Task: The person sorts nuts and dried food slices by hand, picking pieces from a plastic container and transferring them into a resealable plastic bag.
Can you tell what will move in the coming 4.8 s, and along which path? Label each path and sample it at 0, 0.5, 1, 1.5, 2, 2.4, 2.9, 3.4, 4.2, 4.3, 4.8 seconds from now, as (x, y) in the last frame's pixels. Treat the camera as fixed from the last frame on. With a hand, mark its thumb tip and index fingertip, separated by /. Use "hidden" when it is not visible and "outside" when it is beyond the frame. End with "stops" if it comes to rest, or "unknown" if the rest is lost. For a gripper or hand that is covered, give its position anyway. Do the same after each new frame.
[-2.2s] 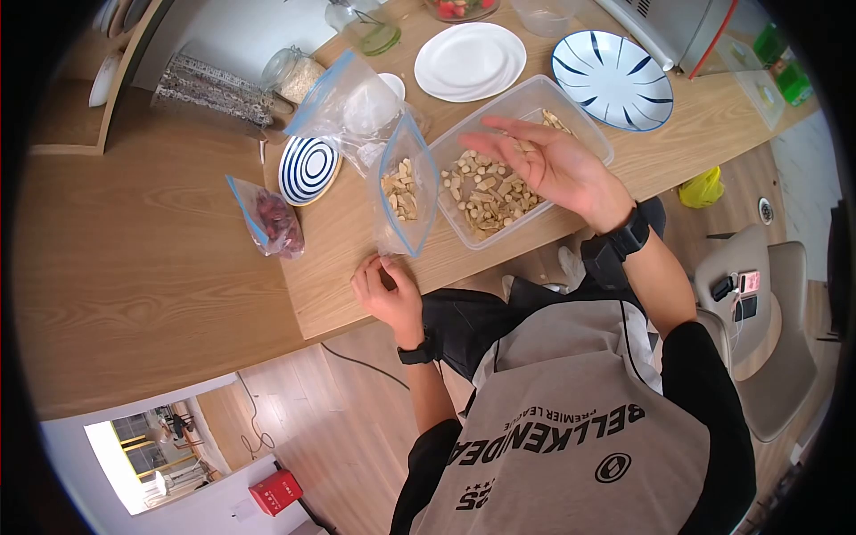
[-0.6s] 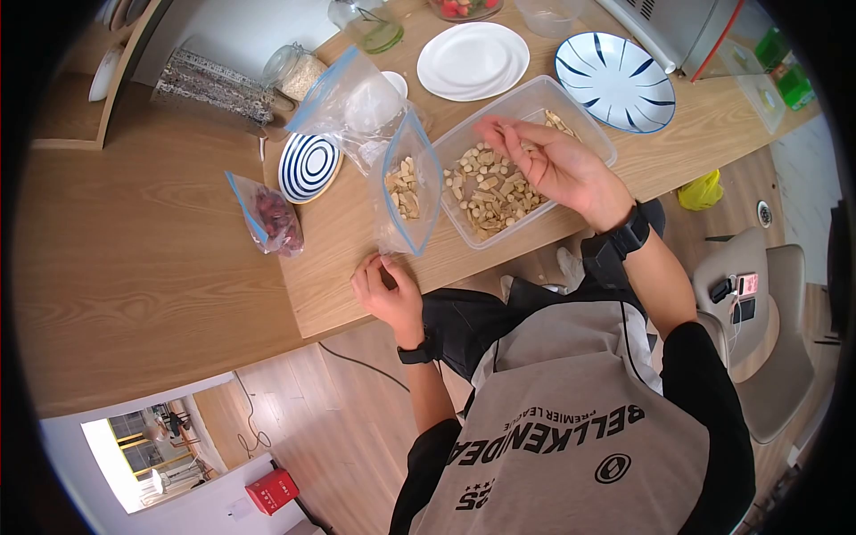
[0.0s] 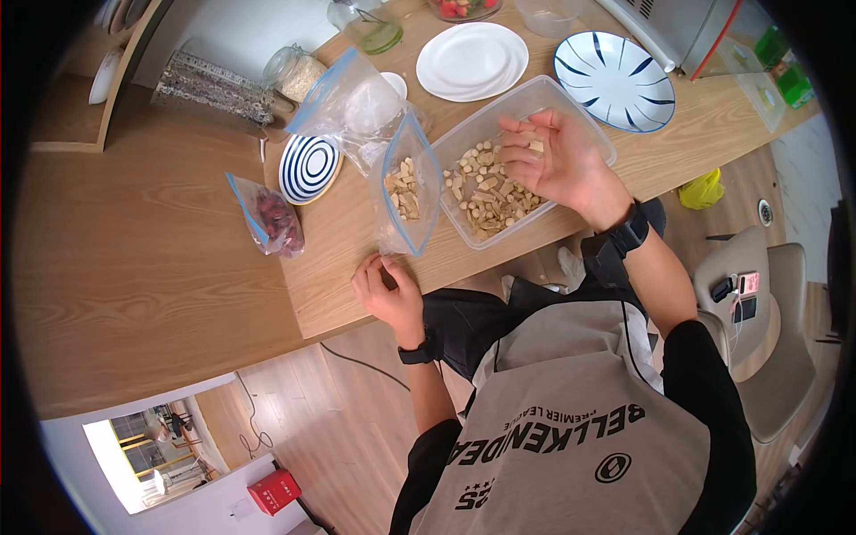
small bunch of pale dried slices: (535, 146) (520, 146) (537, 124) (565, 84) (515, 151) (523, 155) (527, 155) hidden hidden hidden hidden
right hand: (525, 119)/(501, 123) (513, 129)/(485, 128) (522, 113)/(513, 126) (563, 99)/(534, 117) (518, 140)/(493, 119) (507, 143)/(485, 119) (509, 122)/(479, 125) (519, 117)/(495, 116) (409, 184)/(397, 160) (410, 176)/(398, 153) (512, 111)/(492, 100)

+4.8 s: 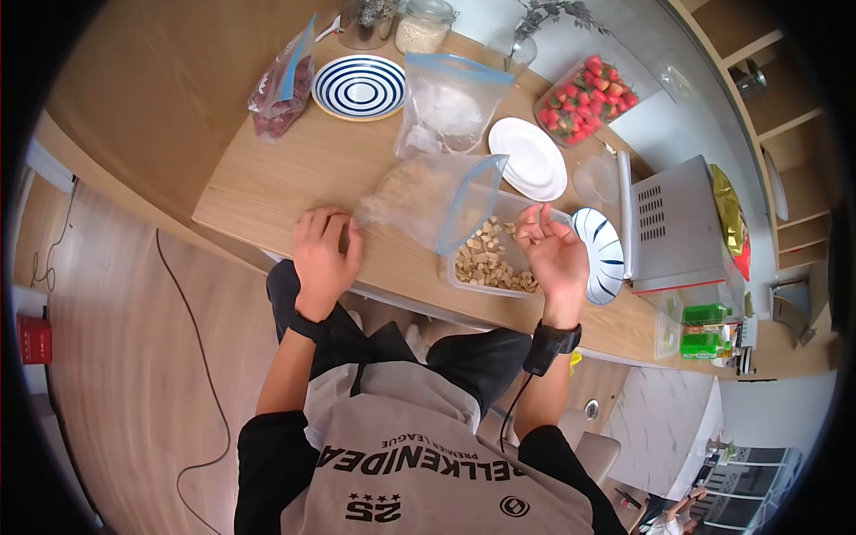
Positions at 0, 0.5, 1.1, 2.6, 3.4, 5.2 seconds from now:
small bunch of pale dried slices: hidden (570, 239) hidden (532, 239) (537, 236) (539, 235)
right hand: (554, 223)/(545, 204) (577, 237)/(590, 206) (570, 229)/(564, 203) (530, 251)/(528, 237) (538, 247)/(536, 231) (547, 238)/(542, 236)

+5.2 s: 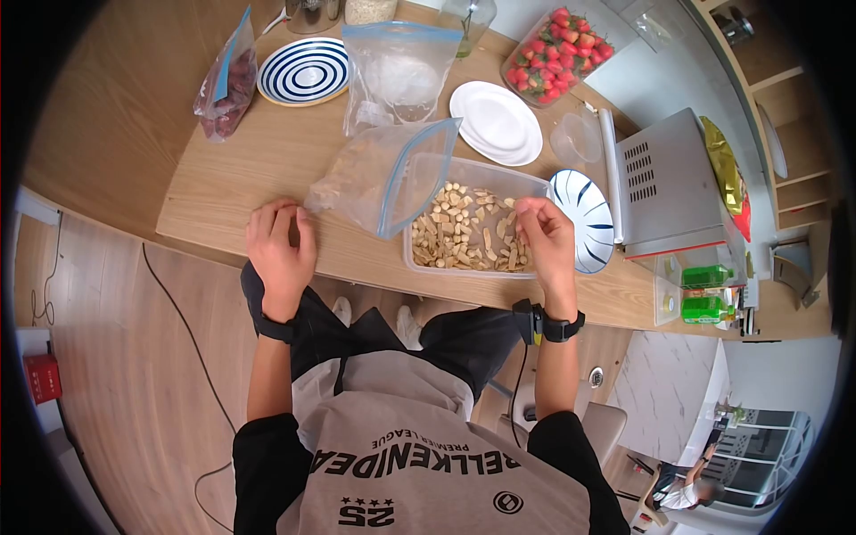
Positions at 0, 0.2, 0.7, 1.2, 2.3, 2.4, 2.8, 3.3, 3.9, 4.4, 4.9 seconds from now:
small bunch of pale dried slices: (510, 203) (508, 203) (645, 217) hidden hidden hidden hidden hidden hidden hidden hidden
pale dried slice: hidden hidden hidden hidden hidden hidden (432, 250) (441, 237) (464, 219) (469, 213) (480, 202)
right hand: (519, 206)/(514, 204) (516, 207)/(512, 205) (608, 221)/(603, 207) (634, 220)/(636, 210) (437, 243)/(426, 234) (434, 245)/(423, 236) (436, 254)/(430, 255) (450, 241)/(440, 235) (473, 223)/(458, 210) (472, 222)/(465, 205) (483, 213)/(482, 194)

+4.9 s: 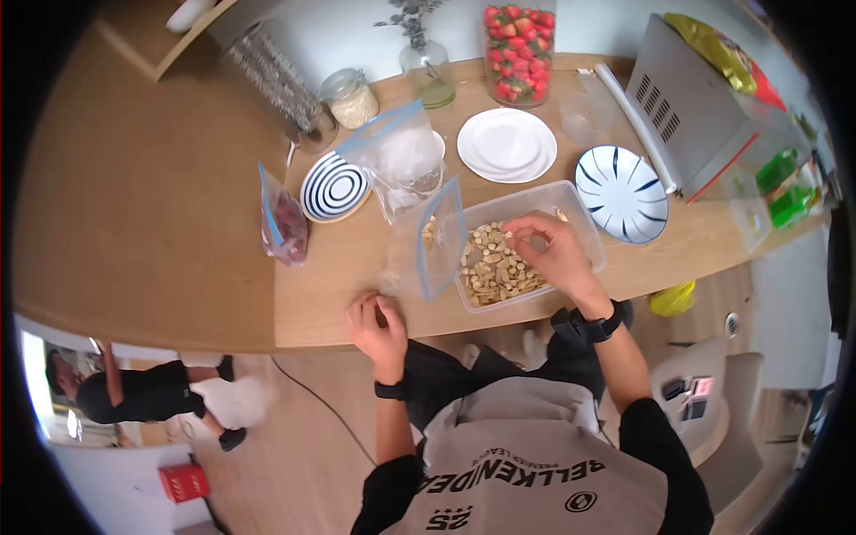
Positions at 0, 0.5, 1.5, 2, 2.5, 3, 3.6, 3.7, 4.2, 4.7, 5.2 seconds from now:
pale dried slice: (507, 234) (503, 233) (438, 234) (442, 230) (551, 204) hidden hidden hidden hidden hidden hidden
right hand: (514, 241)/(505, 227) (514, 241)/(510, 228) (451, 241)/(442, 224) (451, 241)/(448, 221) (545, 217)/(549, 195) (515, 232)/(506, 202) (463, 235)/(446, 210) (457, 237)/(440, 212) (448, 241)/(438, 214) (559, 226)/(551, 210) (564, 246)/(558, 240)

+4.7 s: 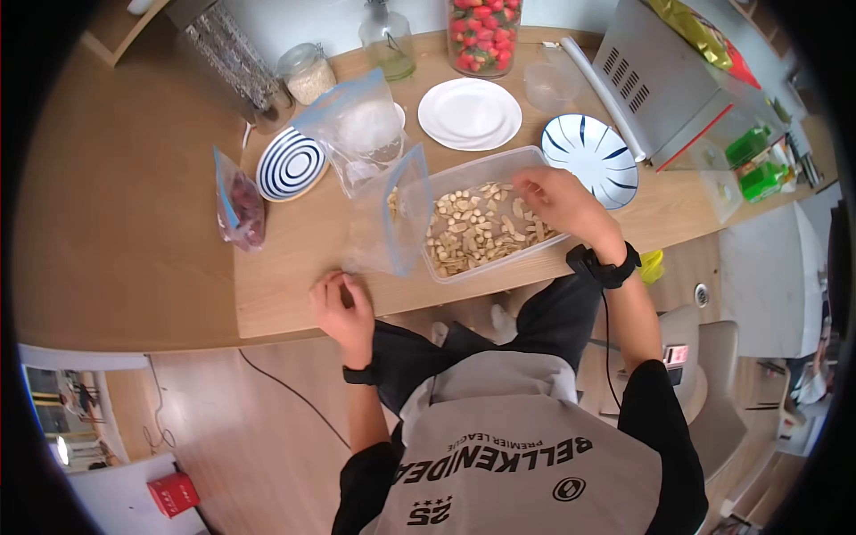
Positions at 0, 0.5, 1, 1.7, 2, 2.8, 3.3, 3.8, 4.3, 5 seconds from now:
bunch of long pale dried slices: hidden hidden hidden (529, 191) (527, 177) (418, 167) (414, 164) (409, 172) (420, 166) hidden
right hand: (528, 191)/(518, 176) (532, 213)/(525, 207) (535, 205)/(529, 203) (526, 205)/(531, 207) (525, 187)/(523, 189) (418, 182)/(419, 187) (411, 176)/(414, 185) (408, 178)/(409, 187) (412, 187)/(410, 194) (466, 204)/(457, 193)

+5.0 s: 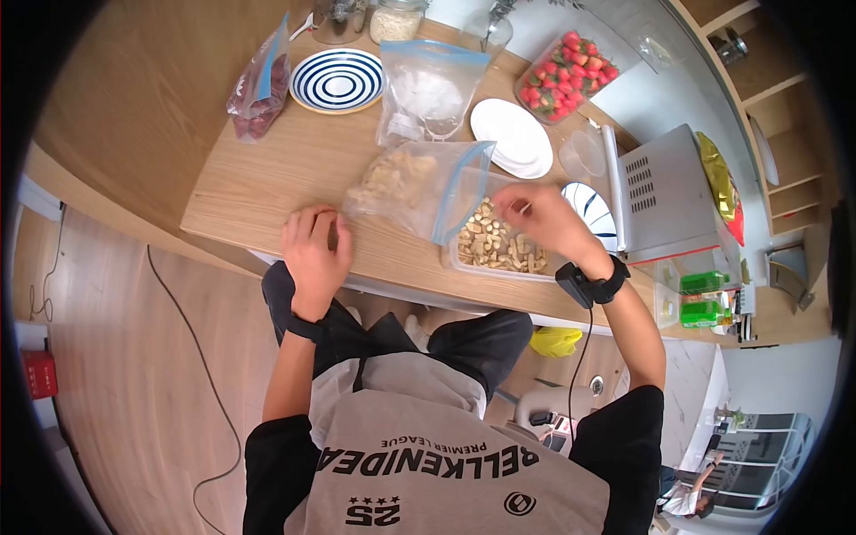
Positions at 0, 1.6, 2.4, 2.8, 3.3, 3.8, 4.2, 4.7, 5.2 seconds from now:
small bunch of pale dried slices: hidden hidden (475, 227) (502, 216) (519, 217) (517, 204) (500, 185) (483, 181) (481, 181)
right hand: (502, 210)/(495, 197) (480, 245)/(475, 221) (478, 236)/(479, 226) (505, 218)/(498, 215) (523, 211)/(516, 208) (518, 197)/(513, 201) (497, 170)/(475, 164) (482, 173)/(469, 167) (501, 152)/(470, 147)

